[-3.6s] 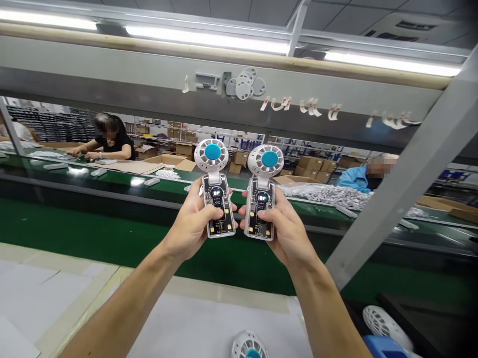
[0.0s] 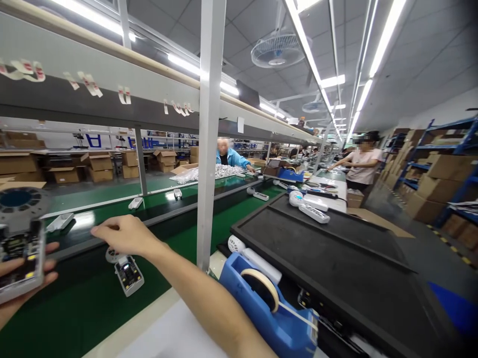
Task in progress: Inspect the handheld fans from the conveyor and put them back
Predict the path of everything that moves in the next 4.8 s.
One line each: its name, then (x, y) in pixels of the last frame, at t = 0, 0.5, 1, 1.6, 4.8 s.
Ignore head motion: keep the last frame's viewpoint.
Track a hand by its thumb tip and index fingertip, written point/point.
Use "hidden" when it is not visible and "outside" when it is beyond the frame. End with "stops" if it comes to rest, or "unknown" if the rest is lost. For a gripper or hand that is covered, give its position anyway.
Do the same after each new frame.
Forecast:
white handheld fan with teal center: hidden hidden outside outside (13, 341)
right hand: (87, 232)/(92, 237) (132, 224)/(130, 224) (141, 230)/(148, 227) (147, 229)/(149, 228) (153, 230)/(158, 227)

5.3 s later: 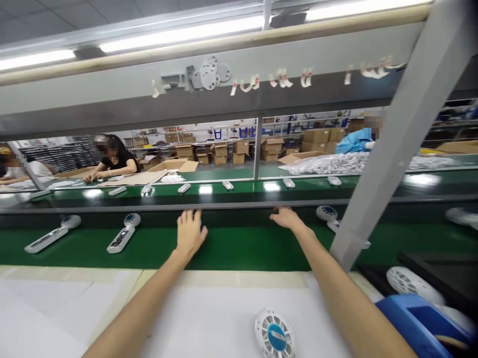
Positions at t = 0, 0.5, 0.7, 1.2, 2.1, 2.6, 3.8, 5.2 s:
white handheld fan with teal center: (156, 241) (42, 246) stops
white handheld fan with teal center: (336, 223) (336, 223) (336, 223) (321, 226) (265, 209) (253, 188) (244, 194) (248, 196)
left hand: (205, 226)/(203, 212) (225, 252)/(227, 252) (227, 253)/(229, 254) (226, 254)/(229, 255) stops
right hand: (271, 215)/(275, 209) (274, 216)/(279, 210) (277, 219)/(283, 211) (282, 223)/(299, 213) (255, 215)/(252, 213) (243, 208)/(240, 186) (235, 222)/(229, 187) (236, 207)/(232, 191)

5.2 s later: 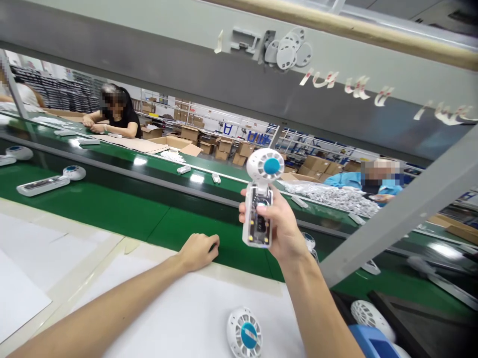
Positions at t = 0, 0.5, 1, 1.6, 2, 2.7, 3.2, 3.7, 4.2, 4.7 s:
white handheld fan with teal center: (261, 198) (255, 201) (247, 204) (233, 230) (214, 228) (92, 197) stops
white handheld fan with teal center: (311, 246) (311, 246) (311, 246) (311, 246) (257, 244) (238, 226) (222, 229) (219, 228) (216, 229) (214, 230)
white handheld fan with teal center: (367, 265) (367, 265) (367, 265) (367, 265) (367, 265) (367, 265) (367, 265) (367, 265) (261, 228) (256, 219)
left hand: (215, 247)/(217, 249) (217, 248)/(218, 248) (215, 246)/(217, 249) (220, 253)/(232, 235) (220, 250)/(222, 245) (225, 236)/(223, 229) (227, 245)/(218, 229) (220, 243)/(220, 227) stops

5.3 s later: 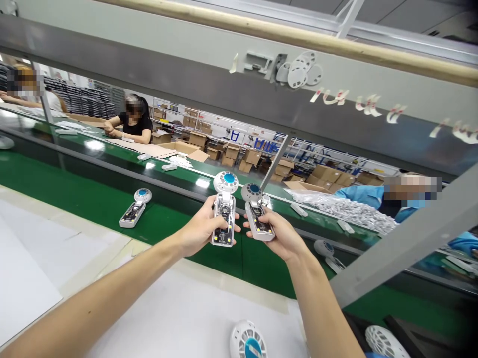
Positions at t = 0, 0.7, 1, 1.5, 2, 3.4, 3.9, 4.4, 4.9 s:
white handheld fan with teal center: (224, 208) (220, 191) (221, 193) (222, 198) (222, 199) (192, 178) (168, 180) (176, 205) (180, 215)
white handheld fan with teal center: (257, 212) (265, 198) (263, 198) (264, 200) (264, 201) hidden hidden (306, 229) (330, 230)
left hand: (231, 223)/(228, 202) (231, 213)/(223, 186) (232, 215)/(224, 187) (231, 223)/(227, 191) (231, 222)/(226, 194) (201, 189)/(188, 172) (189, 173)/(179, 175) unknown
right hand: (257, 218)/(252, 206) (257, 219)/(266, 184) (256, 220)/(265, 184) (258, 222)/(261, 186) (261, 218)/(261, 187) unknown

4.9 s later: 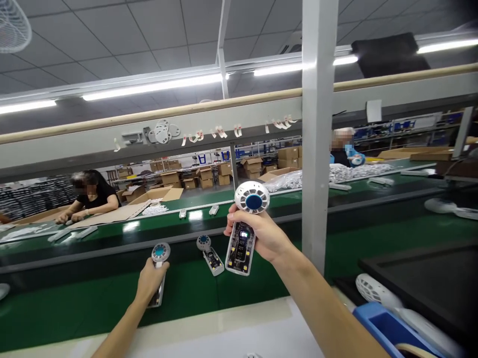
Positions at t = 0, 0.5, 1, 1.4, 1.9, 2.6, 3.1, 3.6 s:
white handheld fan with teal center: (158, 273) (137, 282) stops
white handheld fan with teal center: (245, 228) (237, 238) (182, 222) (176, 222) (176, 224) (174, 223) (165, 222) (164, 221)
left hand: (169, 264)/(163, 263) (229, 254)/(236, 241) (187, 234)/(190, 222) (178, 234)/(177, 215) (180, 238)/(178, 217) (178, 239)/(173, 216) (170, 236)/(164, 213) (168, 237)/(164, 213)
right hand: (227, 216)/(231, 215) (217, 221)/(224, 217) (227, 155)/(231, 156) (227, 134)/(226, 139) (224, 131)/(225, 139) (160, 189)/(175, 193) (143, 185)/(166, 177) (140, 181)/(153, 190)

